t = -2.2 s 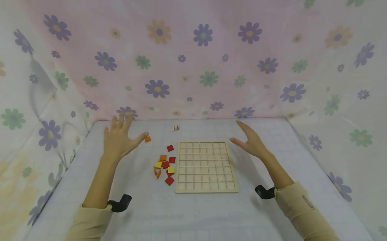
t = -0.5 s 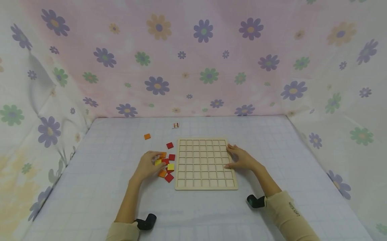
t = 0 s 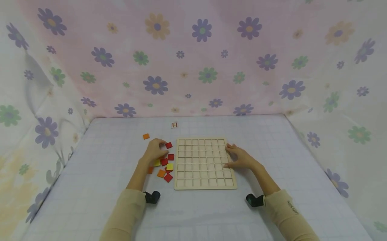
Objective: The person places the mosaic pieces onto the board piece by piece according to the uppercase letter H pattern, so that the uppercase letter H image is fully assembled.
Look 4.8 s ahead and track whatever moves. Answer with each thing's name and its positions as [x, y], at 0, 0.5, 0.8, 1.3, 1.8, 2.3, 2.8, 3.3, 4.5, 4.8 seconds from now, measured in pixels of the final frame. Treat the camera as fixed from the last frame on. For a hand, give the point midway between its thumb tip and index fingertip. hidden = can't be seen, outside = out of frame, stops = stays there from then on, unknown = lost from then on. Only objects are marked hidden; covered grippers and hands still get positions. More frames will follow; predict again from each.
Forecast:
red square tile: [169, 145] [170, 146] [170, 145] [184, 145] [188, 147] stops
red square tile: [171, 157] [171, 157] [171, 157] [171, 157] [171, 157] [171, 157] [171, 157] [172, 156] [188, 153] [188, 153]
left hand: [171, 148] [173, 147] [174, 147] [188, 147] [192, 147] [191, 146] [173, 152] [174, 156] [191, 154] [191, 152]

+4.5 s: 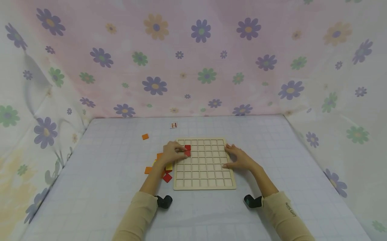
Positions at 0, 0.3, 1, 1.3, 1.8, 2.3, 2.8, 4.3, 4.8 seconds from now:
red square tile: [164, 162] [164, 162] [164, 162] [164, 162] [164, 162] [164, 162] [164, 162] [165, 161] [159, 154]
orange square tile: [160, 156] [160, 156] [160, 156] [160, 156] [160, 156] [160, 156] [160, 155] [160, 146] [160, 146]
left hand: [190, 154] [190, 153] [190, 154] [189, 153] [169, 153] [165, 157] [164, 155] [170, 163] [164, 155]

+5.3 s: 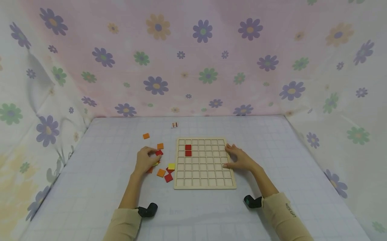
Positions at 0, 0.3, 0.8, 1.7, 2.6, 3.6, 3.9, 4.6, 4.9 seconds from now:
red square tile: [159, 153] [158, 150] [159, 151] [186, 156] [188, 160] stops
red square tile: [170, 170] [170, 170] [170, 170] [170, 170] [170, 170] [170, 170] [170, 170] [169, 168] [166, 159]
yellow square tile: [171, 166] [171, 166] [171, 166] [171, 166] [171, 166] [171, 166] [171, 166] [171, 164] [168, 156]
left hand: [162, 153] [160, 150] [161, 152] [189, 158] [190, 161] [191, 160] [184, 158] [175, 166] [172, 158]

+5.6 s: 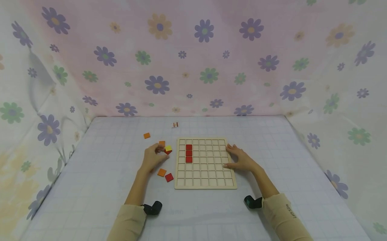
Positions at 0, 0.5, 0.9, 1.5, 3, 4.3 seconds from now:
red square tile: [167, 151] [168, 151] [170, 152] [186, 163] [182, 157] [189, 165]
yellow square tile: [168, 148] [169, 148] [171, 150] [188, 159] hidden [164, 153]
left hand: [170, 152] [171, 153] [174, 154] [189, 163] [185, 160] [192, 167]

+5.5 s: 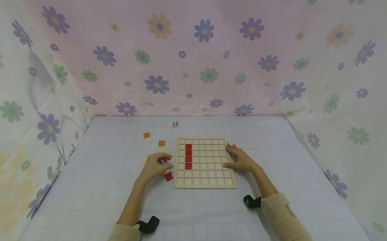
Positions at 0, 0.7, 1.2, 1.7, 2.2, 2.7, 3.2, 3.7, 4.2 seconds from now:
red square tile: [169, 177] [169, 176] [169, 170] [170, 168] [172, 163] [185, 165] [188, 169] [189, 171] [189, 174]
left hand: [176, 163] [175, 176] [174, 170] [172, 170] [173, 166] [187, 167] [190, 170] [192, 171] [191, 175]

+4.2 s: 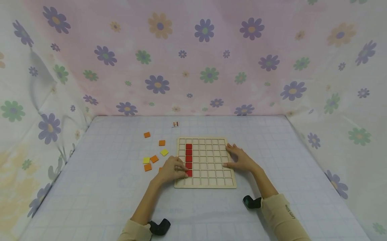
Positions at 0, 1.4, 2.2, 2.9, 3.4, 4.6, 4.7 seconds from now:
yellow square tile: [146, 161] [146, 161] [146, 161] [146, 161] hidden [144, 152] [146, 152]
orange square tile: [162, 170] [162, 170] [162, 170] [162, 169] [164, 159] stops
orange square tile: [148, 167] [148, 167] [148, 167] [148, 167] [148, 167] [148, 167] [152, 154]
orange square tile: [154, 159] [154, 159] [154, 159] [154, 159] [159, 152] stops
left hand: [191, 175] [191, 174] [161, 164] [165, 170] [159, 155] [148, 153] [150, 153]

